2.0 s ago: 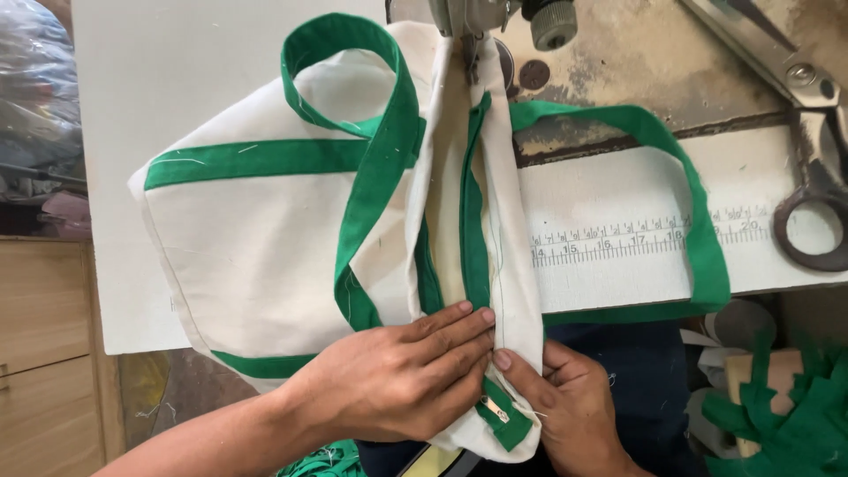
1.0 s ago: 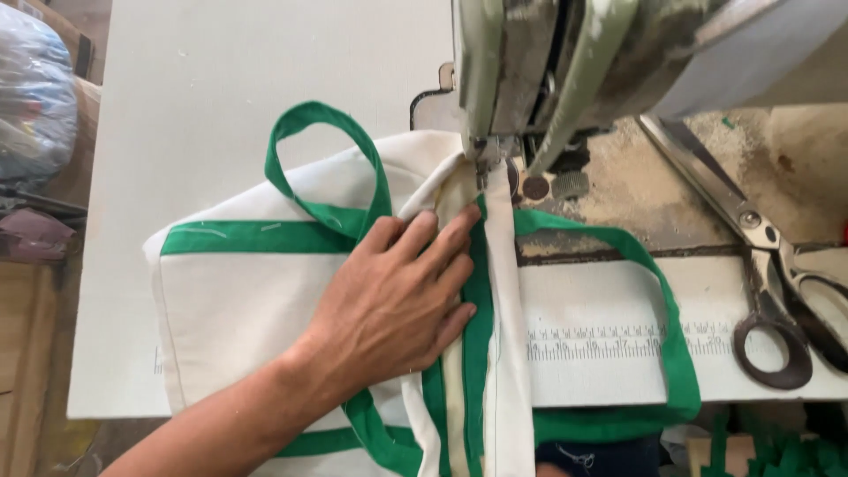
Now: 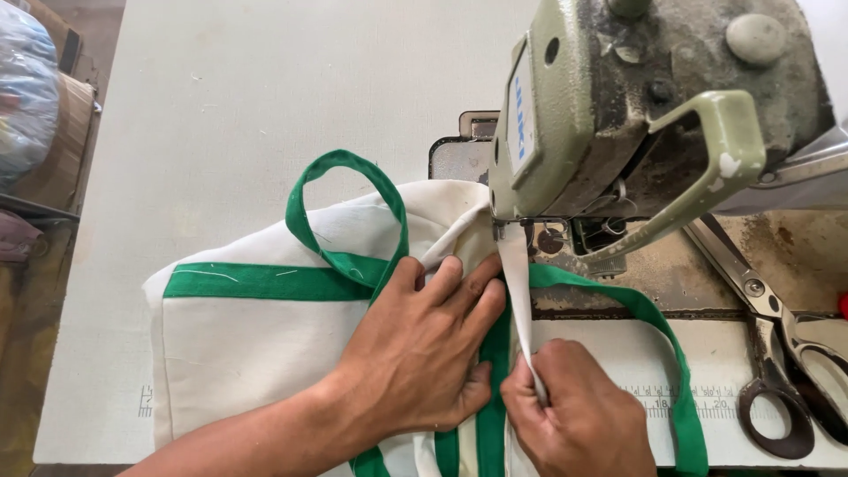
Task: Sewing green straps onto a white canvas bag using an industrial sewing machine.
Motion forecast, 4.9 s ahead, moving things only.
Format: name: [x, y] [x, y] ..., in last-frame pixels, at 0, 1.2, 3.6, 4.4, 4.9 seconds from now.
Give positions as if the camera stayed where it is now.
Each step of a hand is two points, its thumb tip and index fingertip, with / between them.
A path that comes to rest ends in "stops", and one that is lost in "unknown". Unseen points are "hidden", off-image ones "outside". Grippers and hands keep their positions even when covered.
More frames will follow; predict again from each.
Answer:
white canvas bag with green straps: [318, 331] [325, 331] [313, 311] [336, 343] [341, 344]
left hand: [491, 367]/[490, 284] [492, 365]/[488, 299] [494, 357]/[492, 271] [504, 437]/[493, 384] [504, 445]/[515, 387]
right hand: [529, 361]/[538, 390] [564, 354]/[568, 331] outside outside outside

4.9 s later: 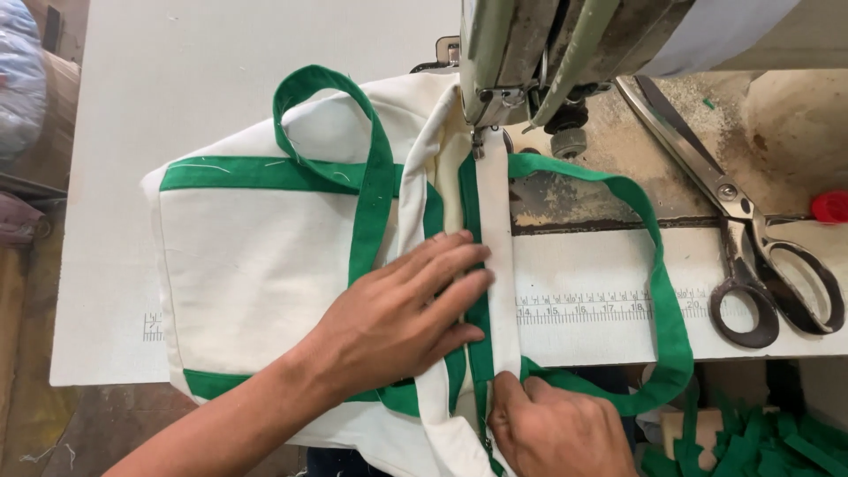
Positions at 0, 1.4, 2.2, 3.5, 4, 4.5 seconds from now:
white canvas bag with green straps: [329, 258] [320, 240] [316, 198] [341, 213] [348, 220] [349, 218]
left hand: [482, 330]/[491, 275] [486, 295]/[481, 221] [467, 262]/[478, 191] [464, 333]/[466, 322] [472, 331]/[467, 320] [489, 374]/[462, 346]
right hand: [500, 403]/[517, 411] [493, 317]/[489, 231] [489, 286]/[480, 195] [516, 362]/[548, 370] [507, 361]/[555, 389] [496, 370]/[519, 379]

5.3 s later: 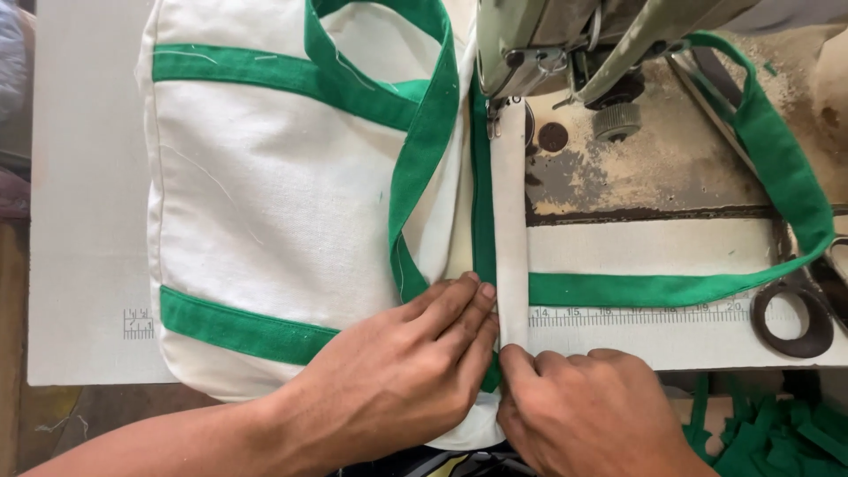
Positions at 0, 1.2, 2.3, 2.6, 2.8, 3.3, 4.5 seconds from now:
white canvas bag with green straps: [338, 205] [328, 198] [293, 66] [286, 156] [324, 130] [329, 139] [325, 146]
left hand: [474, 348]/[499, 307] [470, 340]/[488, 301] [409, 250]/[434, 200] [472, 365]/[491, 376] [498, 295]/[543, 266] [479, 272]/[471, 264] [488, 287]/[494, 232]
right hand: [513, 392]/[534, 384] [502, 351]/[494, 280] [501, 229]/[487, 172] [527, 278]/[495, 258] [522, 358]/[506, 335] [502, 279]/[552, 242] [516, 272]/[512, 234]

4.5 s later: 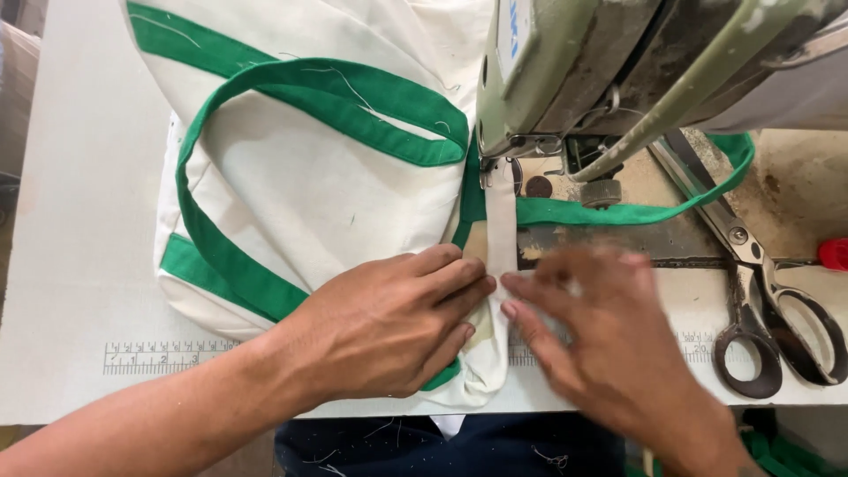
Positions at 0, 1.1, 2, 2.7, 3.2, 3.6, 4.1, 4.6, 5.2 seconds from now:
white canvas bag with green straps: [331, 192] [326, 173] [324, 146] [336, 121] [338, 123] [335, 131] [324, 90] [330, 157] [299, 125]
left hand: [482, 334]/[488, 280] [459, 281]/[484, 243] [458, 388]/[448, 283] [498, 287]/[471, 259] [492, 336]/[460, 245] [488, 341]/[485, 240] [477, 296]/[479, 204] [492, 360]/[496, 337] [483, 382]/[453, 288]
right hand: [506, 317]/[502, 280] [480, 336]/[486, 264] [484, 284]/[489, 220] [529, 280]/[497, 259] [511, 291]/[496, 256] [512, 300]/[494, 260] [499, 259]/[484, 220] [528, 261]/[504, 197] [491, 306]/[509, 285]

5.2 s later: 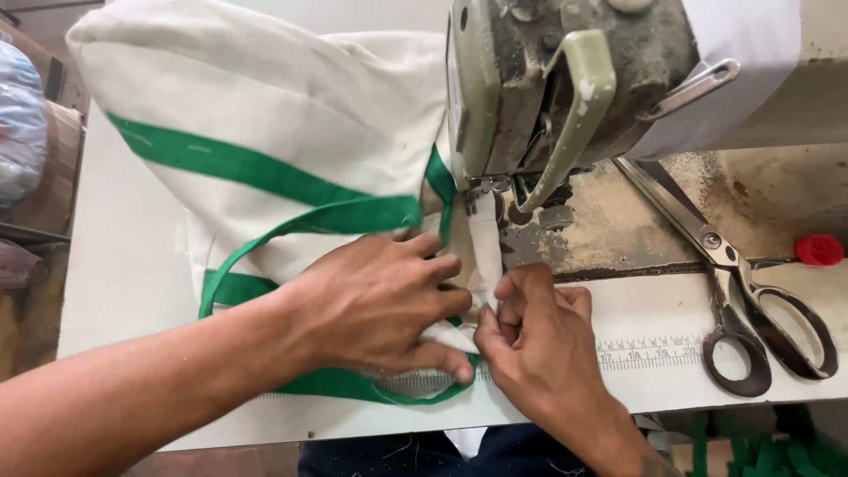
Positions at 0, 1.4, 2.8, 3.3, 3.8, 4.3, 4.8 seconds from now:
white canvas bag with green straps: [298, 179] [294, 189] [286, 161] [270, 257] [276, 265] [278, 266] [279, 241]
left hand: [471, 393]/[444, 309] [466, 389]/[453, 288] [381, 342]/[436, 214] [492, 331]/[512, 292] [452, 319]/[484, 270] [442, 331]/[469, 290] [445, 289]/[472, 246]
right hand: [482, 323]/[498, 302] [493, 306]/[475, 287] [479, 281]/[459, 258] [502, 341]/[487, 316] [506, 369]/[476, 331] [484, 318]/[477, 263] [488, 279]/[481, 227]

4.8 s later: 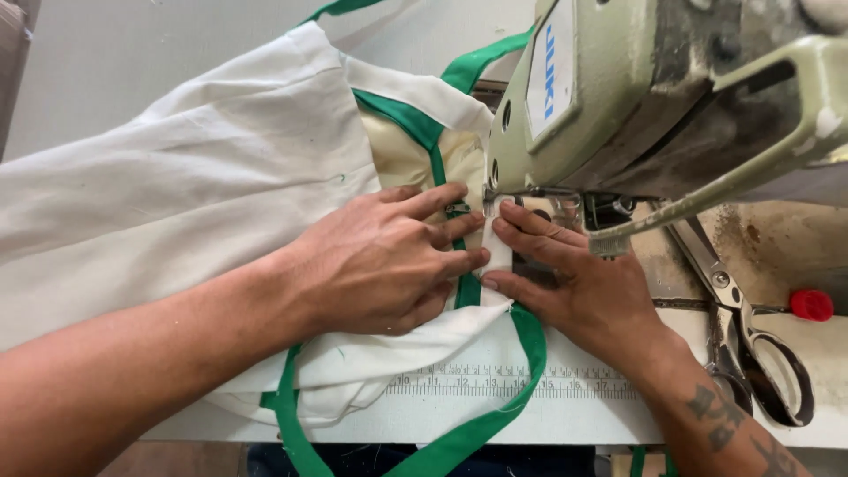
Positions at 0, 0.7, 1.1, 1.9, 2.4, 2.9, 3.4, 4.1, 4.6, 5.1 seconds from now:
white canvas bag with green straps: [272, 212] [250, 219] [316, 310] [297, 342] [304, 374] [306, 376] [303, 373] [304, 330] [305, 335] [302, 327]
left hand: [458, 295]/[491, 251] [390, 380]/[380, 330] outside/[511, 363] [503, 373]/[525, 290] [481, 363]/[510, 280] [487, 367]/[499, 251] [464, 375]/[497, 258] [484, 209]/[480, 165] [475, 209]/[485, 137] [483, 206]/[484, 144]
right hand: [495, 286]/[496, 231] [554, 342]/[572, 294] [537, 373]/[522, 335] [541, 371]/[520, 361] [490, 339]/[495, 266] [483, 351]/[493, 268] [494, 352]/[487, 282] [489, 322]/[483, 257] [486, 317]/[480, 249] [487, 319]/[484, 257]

